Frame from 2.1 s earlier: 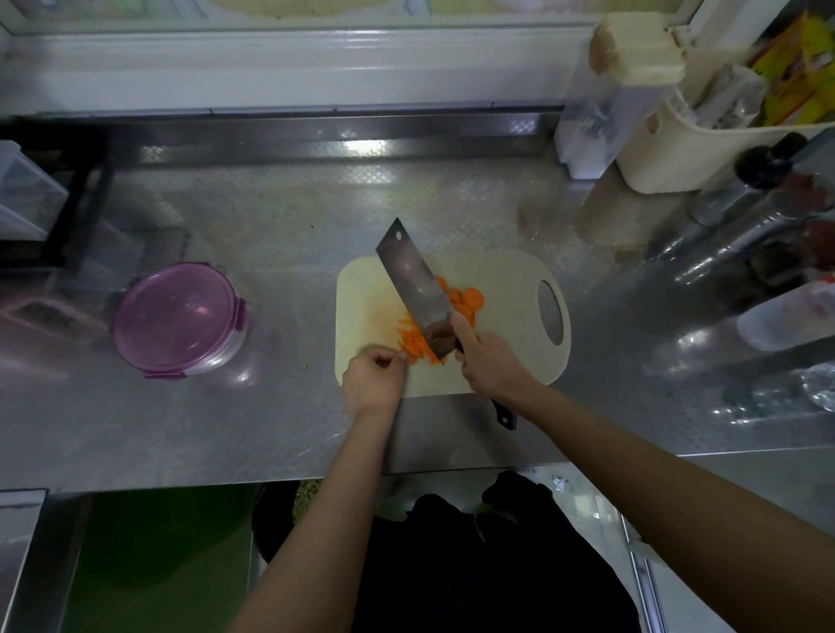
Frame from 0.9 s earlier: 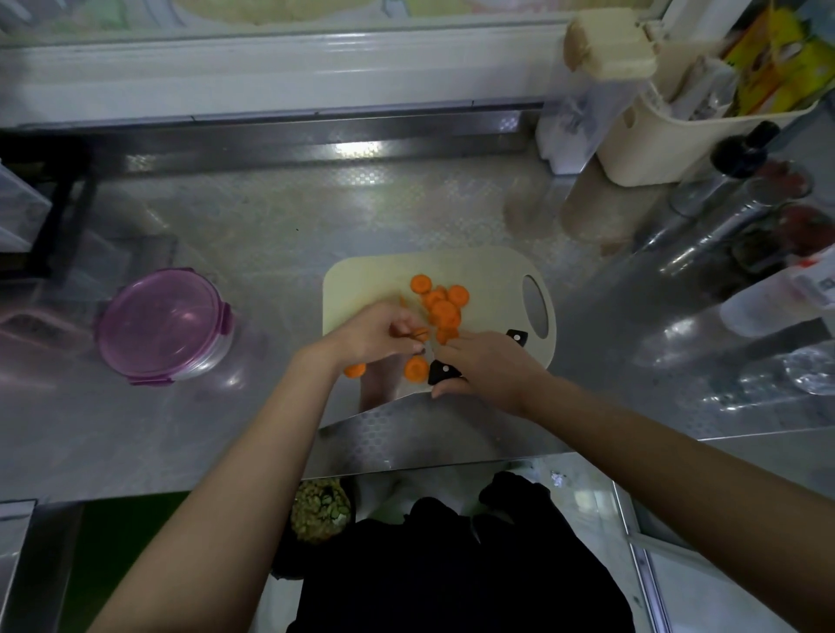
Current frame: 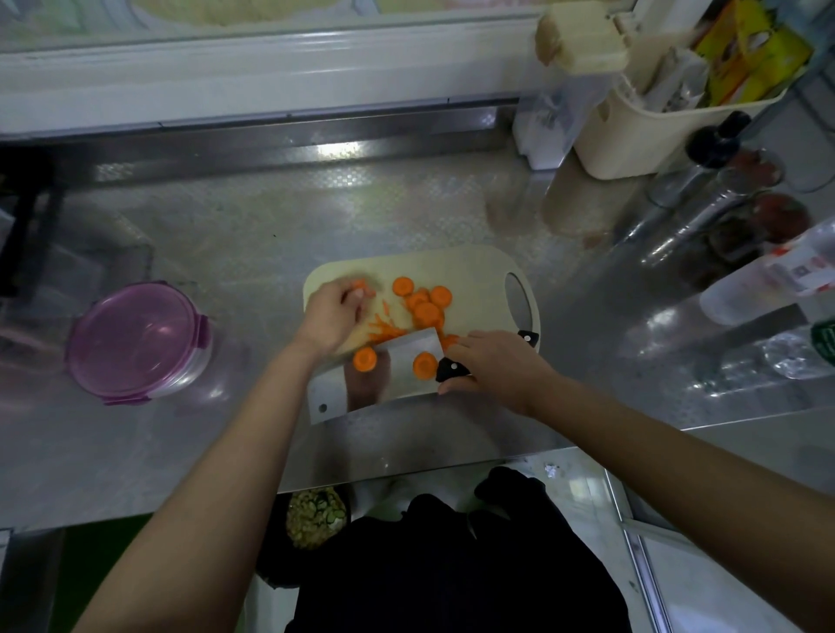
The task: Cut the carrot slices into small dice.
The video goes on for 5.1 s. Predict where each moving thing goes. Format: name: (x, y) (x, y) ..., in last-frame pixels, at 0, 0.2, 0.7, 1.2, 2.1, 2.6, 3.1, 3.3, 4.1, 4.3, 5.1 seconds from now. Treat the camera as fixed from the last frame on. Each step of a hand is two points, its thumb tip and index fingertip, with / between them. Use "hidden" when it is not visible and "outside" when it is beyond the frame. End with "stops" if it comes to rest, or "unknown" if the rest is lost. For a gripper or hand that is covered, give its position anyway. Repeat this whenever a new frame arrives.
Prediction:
cleaver with black handle: (389, 372) (398, 343) (422, 313) (435, 304) (461, 293) (456, 312) (471, 313) (491, 283) (484, 241) (481, 246) (431, 278)
bunch of thin carrot strips: (382, 328) (360, 278) (432, 314) (440, 312) (416, 318) (397, 350) stops
pile of round carrot slices: (427, 304) (427, 304) (438, 305) (453, 317) (440, 330) (430, 324) stops
left hand: (356, 290)/(371, 296) (372, 283)/(376, 281) (455, 318)/(444, 321) (453, 314)/(447, 315) (443, 328)/(431, 324) (437, 292)/(417, 274) (428, 281)/(415, 280) (431, 301)/(422, 296) (430, 272)/(425, 270) (421, 255)/(418, 258) (398, 379)/(405, 325)
right hand: (434, 379)/(448, 353) (438, 364)/(463, 345) (452, 339)/(475, 328) (464, 332)/(491, 325) (486, 319)/(512, 321) (478, 335)/(504, 327) (495, 339)/(520, 340) (510, 315)/(531, 329) (504, 271)/(518, 289) (503, 278)/(513, 296) (458, 315)/(474, 340)

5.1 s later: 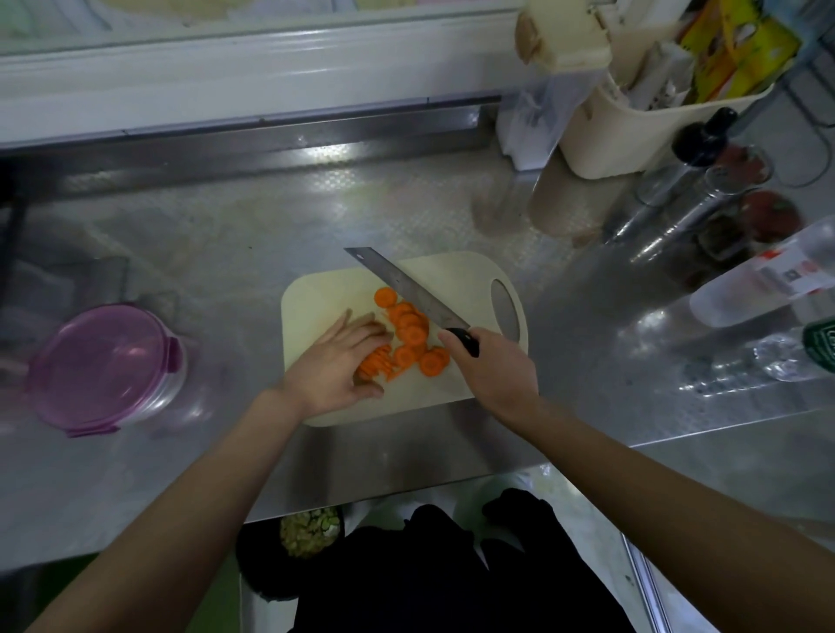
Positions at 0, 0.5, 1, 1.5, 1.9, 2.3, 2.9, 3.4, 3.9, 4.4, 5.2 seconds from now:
cleaver with black handle: (412, 291) (406, 297) (404, 297) (382, 300) (374, 319) (390, 295) (369, 312) (365, 314) (355, 316) (356, 306) (350, 327)
left hand: (382, 395)/(388, 338) (387, 367)/(385, 335) (381, 359)/(376, 344) (371, 370)/(364, 349) (346, 341)/(351, 309) (372, 357)/(370, 331) (384, 359)/(364, 347) (378, 356)/(366, 343) (366, 362)/(370, 360) (368, 352)/(366, 344) (367, 370)/(369, 365)
right hand: (441, 330)/(459, 353) (434, 333)/(457, 362) (433, 334)/(453, 364) (409, 343)/(414, 377) (405, 361)/(409, 394) (421, 343)/(424, 380) (401, 345)/(409, 377) (399, 346)/(407, 380) (382, 355)/(403, 371) (385, 340)/(399, 366) (384, 359)/(405, 378)

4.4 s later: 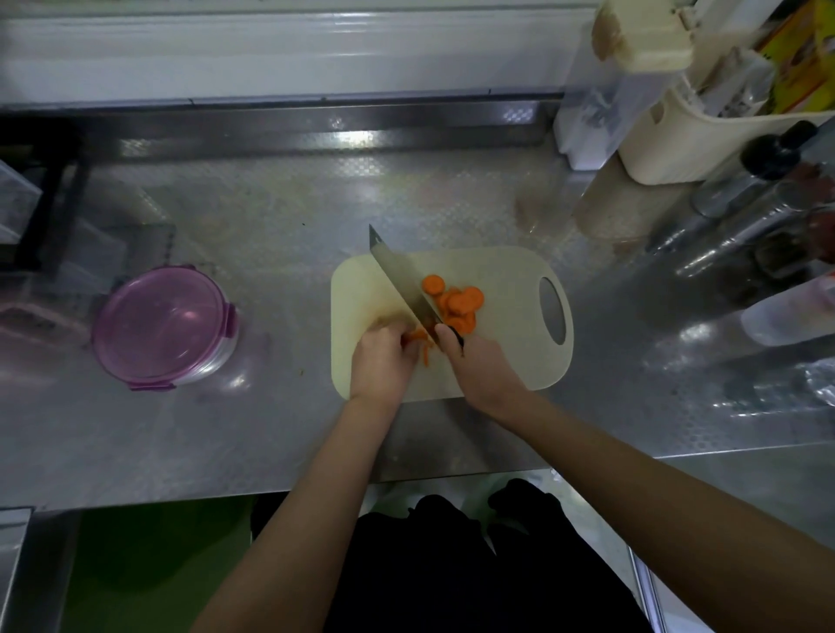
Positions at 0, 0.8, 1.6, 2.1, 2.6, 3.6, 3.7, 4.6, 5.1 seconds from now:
cleaver with black handle: (410, 290) (403, 310) (414, 293) (418, 307) (400, 312) (405, 315) (406, 318) (395, 309) (401, 316)
bunch of thin carrot strips: (419, 339) (421, 346) (415, 351) (415, 351) (419, 346) (413, 351) (416, 353) (409, 354) (406, 356)
left hand: (416, 336)/(413, 328) (413, 354)/(414, 349) (395, 332)/(391, 324) (427, 349)/(399, 324) (410, 351)/(405, 346) (409, 357)/(405, 342) (409, 356)/(407, 345) (413, 359)/(409, 347) (400, 355)/(392, 342)
right hand: (437, 326)/(445, 354) (436, 344)/(449, 366) (445, 326)/(460, 367) (452, 338)/(462, 373) (435, 348)/(457, 359) (443, 340)/(463, 381) (442, 342)/(463, 382) (445, 353)/(451, 335) (438, 340)/(460, 376)

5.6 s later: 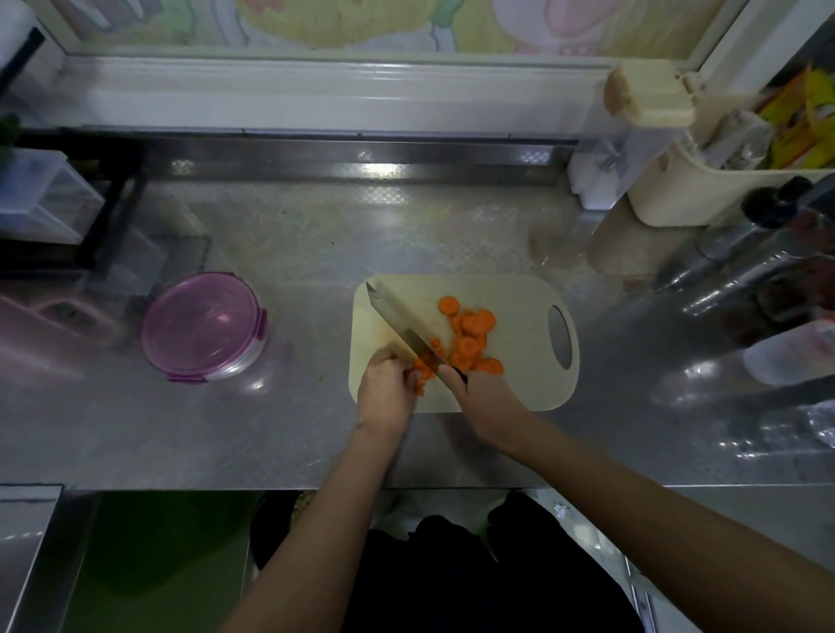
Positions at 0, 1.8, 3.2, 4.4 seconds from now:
left hand: (413, 364)/(410, 363) (404, 379)/(412, 373) stops
right hand: (435, 364)/(459, 393) (458, 395)/(459, 358) (437, 379)/(457, 414) (434, 359)/(452, 387)

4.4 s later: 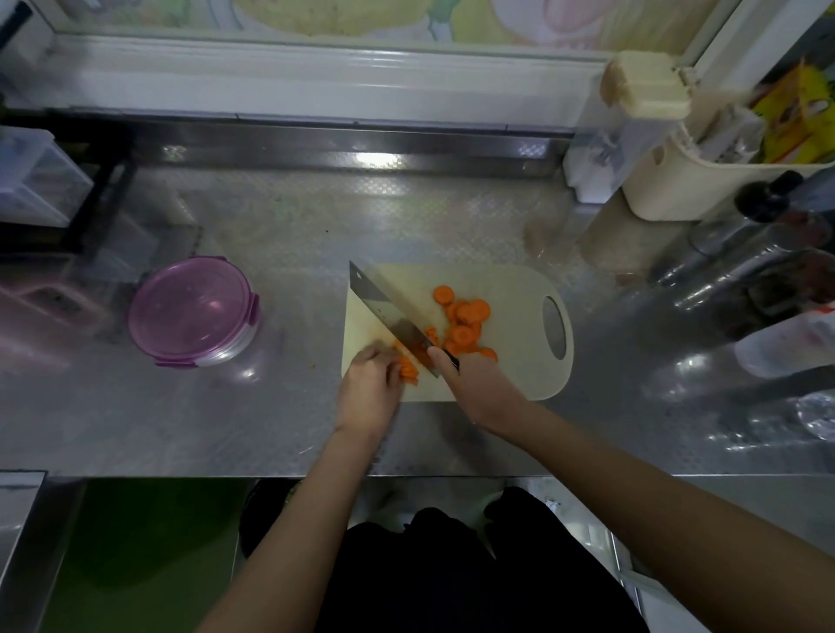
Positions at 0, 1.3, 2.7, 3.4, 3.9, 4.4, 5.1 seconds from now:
cleaver with black handle: (399, 324) (390, 333) (385, 349) (412, 331) (390, 333) (398, 325) (391, 331)
bunch of thin carrot strips: (408, 368) (411, 367) (415, 368) (422, 364) (425, 350) (422, 360) (425, 352)
left hand: (393, 363)/(399, 354) (389, 381)/(400, 365) (394, 383)/(394, 383) (414, 366)/(401, 364) (409, 366)/(403, 368) (413, 369)/(404, 365) (411, 376)/(407, 374)
right hand: (428, 346)/(446, 376) (425, 353)/(436, 379) (425, 374)/(452, 402) (448, 346)/(469, 385) (435, 356)/(447, 372) (438, 340)/(437, 365) (433, 352)/(442, 373)

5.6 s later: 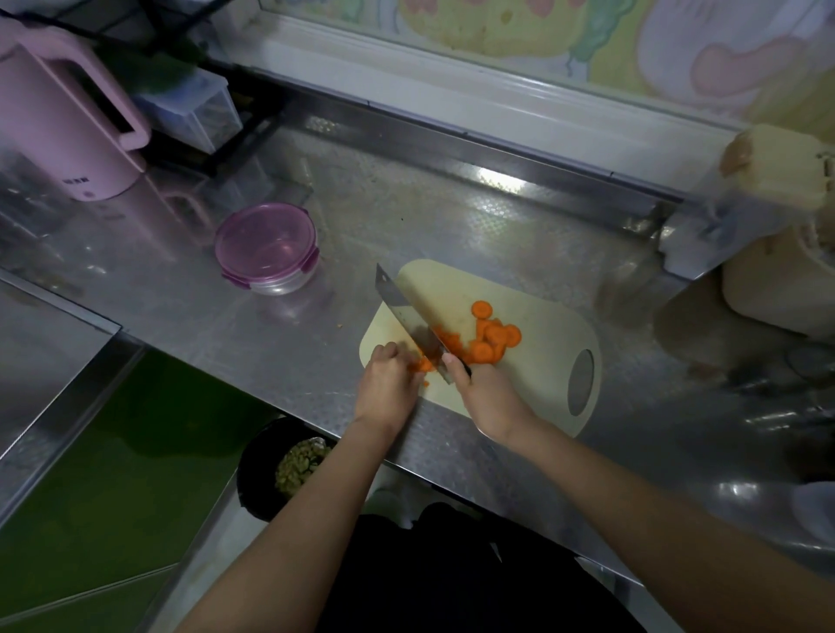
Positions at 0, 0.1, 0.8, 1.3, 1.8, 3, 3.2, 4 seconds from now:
left hand: (420, 369)/(415, 360) (418, 367)/(414, 362) (418, 363)/(417, 360) (416, 367)/(414, 361) (407, 366)/(409, 368) (407, 367)/(404, 367) (410, 369)/(405, 365) (401, 364)/(398, 362)
right hand: (445, 350)/(446, 379) (443, 352)/(449, 381) (449, 341)/(447, 352) (439, 345)/(441, 373) (427, 350)/(448, 390) (436, 346)/(446, 382) (433, 348)/(449, 387) (436, 342)/(442, 370)

